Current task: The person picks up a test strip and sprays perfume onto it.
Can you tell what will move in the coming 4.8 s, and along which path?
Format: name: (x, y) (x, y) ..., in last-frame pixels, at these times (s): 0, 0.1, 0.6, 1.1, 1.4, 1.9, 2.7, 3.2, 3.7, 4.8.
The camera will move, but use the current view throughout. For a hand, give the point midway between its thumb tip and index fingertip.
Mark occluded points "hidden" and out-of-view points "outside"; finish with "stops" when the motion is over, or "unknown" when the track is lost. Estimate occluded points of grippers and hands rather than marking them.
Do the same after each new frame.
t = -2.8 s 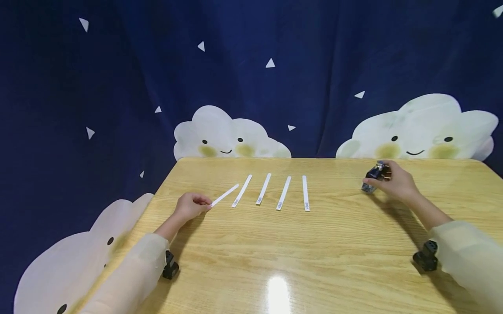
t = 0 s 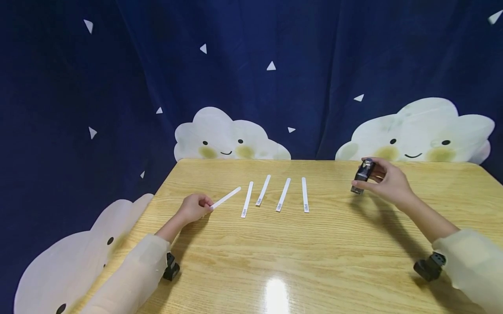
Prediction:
dark glass perfume bottle: (362, 176) (361, 176) (356, 178) (352, 182) (345, 187) (341, 186) (328, 185) (321, 184) (323, 186) (336, 190)
white paper test strip: (225, 199) (225, 198) (227, 195) (237, 193) (244, 191) (252, 186) (266, 182) (275, 181) (284, 184) (277, 184)
left hand: (214, 208) (214, 208) (220, 206) (231, 204) (237, 203) (245, 198) (261, 197) (272, 197) (279, 200) (272, 200)
right hand: (361, 171) (359, 171) (356, 170) (350, 172) (344, 177) (337, 178) (320, 178) (311, 177) (313, 179) (325, 183)

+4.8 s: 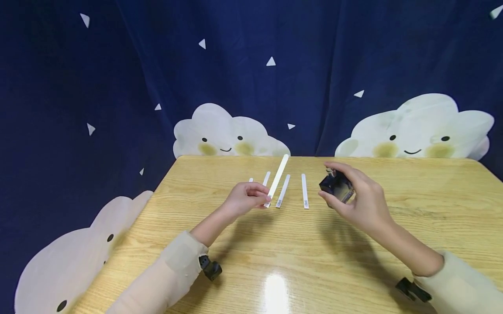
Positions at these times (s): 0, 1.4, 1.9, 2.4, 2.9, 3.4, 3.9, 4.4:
dark glass perfume bottle: (336, 187) (351, 191) (353, 191) (354, 191) (357, 191) stops
white paper test strip: (277, 181) (231, 183) (226, 186) stops
white paper test strip: (251, 180) (251, 180) (251, 180) (251, 180) (251, 180) (249, 200) (253, 198) (255, 200)
left hand: (272, 196) (229, 195) (223, 196) (219, 196) (226, 195) (246, 203) (243, 204) (240, 204)
right hand: (325, 179) (344, 183) (346, 183) (347, 183) (350, 183) stops

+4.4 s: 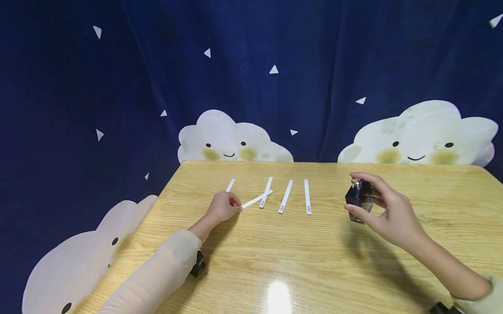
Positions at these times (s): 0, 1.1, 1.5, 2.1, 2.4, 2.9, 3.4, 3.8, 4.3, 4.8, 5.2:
dark glass perfume bottle: (359, 199) (358, 201) (358, 201) (355, 201) (353, 201) (348, 197) (338, 196) (333, 193) (324, 193) (319, 189) (318, 190)
white paper test strip: (255, 201) (258, 202) (257, 201) (255, 197) (252, 195) (254, 193) (264, 196) (267, 196) (268, 193) (271, 189) (272, 188)
left hand: (243, 208) (244, 207) (245, 207) (244, 207) (244, 205) (251, 205) (260, 210) (264, 209) (266, 208) (268, 204) (270, 203)
right hand: (352, 192) (351, 194) (350, 194) (347, 195) (346, 194) (340, 191) (329, 189) (324, 186) (314, 186) (309, 183) (308, 184)

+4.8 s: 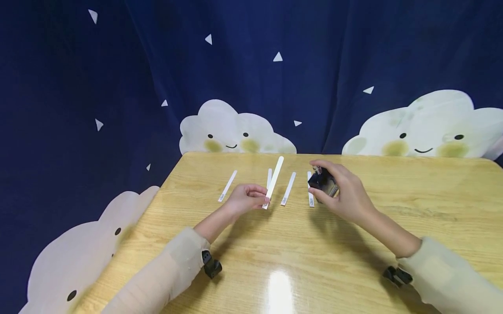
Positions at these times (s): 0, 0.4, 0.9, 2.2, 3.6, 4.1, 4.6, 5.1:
dark glass perfume bottle: (323, 183) (322, 184) (324, 184) (339, 186) (341, 186) stops
white paper test strip: (273, 182) (274, 180) (271, 180) (250, 179) (244, 179) (244, 183) (249, 177) (249, 177)
left hand: (271, 197) (272, 196) (270, 195) (249, 191) (240, 187) (241, 188) (262, 187) (270, 191)
right hand: (313, 177) (312, 178) (313, 178) (329, 182) (332, 182) stops

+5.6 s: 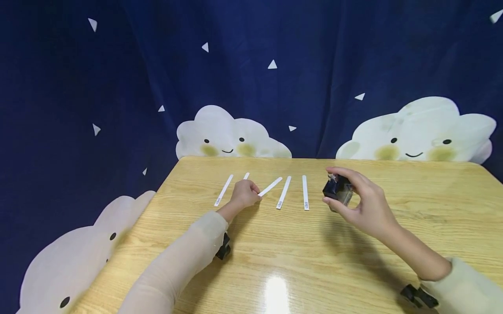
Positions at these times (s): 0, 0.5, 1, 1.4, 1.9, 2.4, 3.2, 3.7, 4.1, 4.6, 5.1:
dark glass perfume bottle: (338, 190) (341, 191) (340, 191) (337, 191) (331, 192) (326, 188) (321, 188) (321, 189) stops
white paper test strip: (269, 188) (266, 186) (260, 186) (262, 188) (267, 191) (274, 190) (274, 185) (273, 184) (273, 184) (266, 180) (262, 177)
left hand: (262, 196) (257, 195) (255, 195) (257, 196) (265, 203) (272, 203) (273, 199) (272, 199) (271, 199) (264, 194) (261, 187)
right hand: (329, 186) (331, 186) (331, 186) (327, 185) (322, 186) (317, 182) (311, 183) (310, 183) (310, 185) (312, 185) (314, 184)

